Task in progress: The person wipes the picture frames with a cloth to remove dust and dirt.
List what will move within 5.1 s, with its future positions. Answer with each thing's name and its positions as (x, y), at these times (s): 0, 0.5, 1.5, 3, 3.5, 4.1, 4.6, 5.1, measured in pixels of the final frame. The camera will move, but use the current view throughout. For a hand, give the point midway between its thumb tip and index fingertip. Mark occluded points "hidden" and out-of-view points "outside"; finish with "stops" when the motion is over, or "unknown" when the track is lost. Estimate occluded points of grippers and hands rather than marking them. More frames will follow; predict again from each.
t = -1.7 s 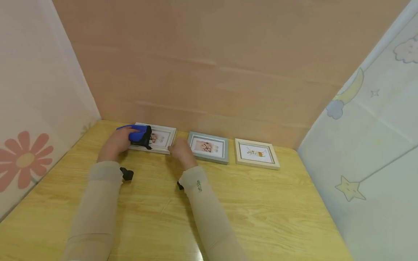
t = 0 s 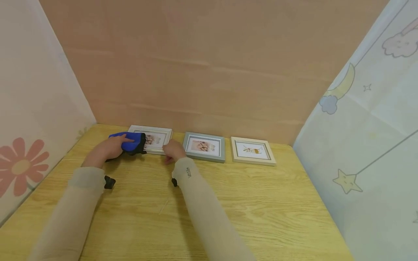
blue cloth with black trim: (131, 141) (133, 133) (130, 141) (129, 138) (142, 144) (133, 146) (132, 145) (132, 134)
left hand: (127, 144) (129, 135) (128, 144) (127, 141) (144, 149) (138, 148) (136, 148) (133, 136)

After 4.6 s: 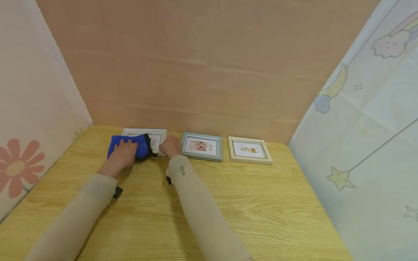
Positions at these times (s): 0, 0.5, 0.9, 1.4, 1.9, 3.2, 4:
blue cloth with black trim: (132, 146) (132, 135) (148, 135) (129, 134) (147, 134) (133, 133) (153, 133)
left hand: (135, 148) (132, 137) (149, 137) (133, 135) (150, 138) (137, 135) (154, 136)

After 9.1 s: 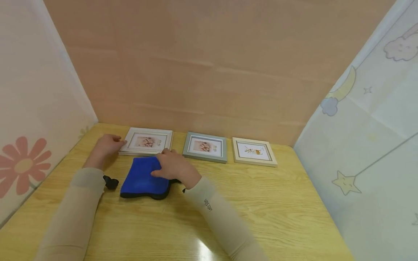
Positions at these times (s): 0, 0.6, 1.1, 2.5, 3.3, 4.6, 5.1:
blue cloth with black trim: (148, 177) (146, 173) (162, 133) (156, 147) hidden hidden (159, 152)
left hand: (121, 140) (122, 146) (123, 147) (119, 151) (121, 151) (123, 149) (121, 147)
right hand: (154, 166) (151, 177) (171, 135) (165, 153) unknown

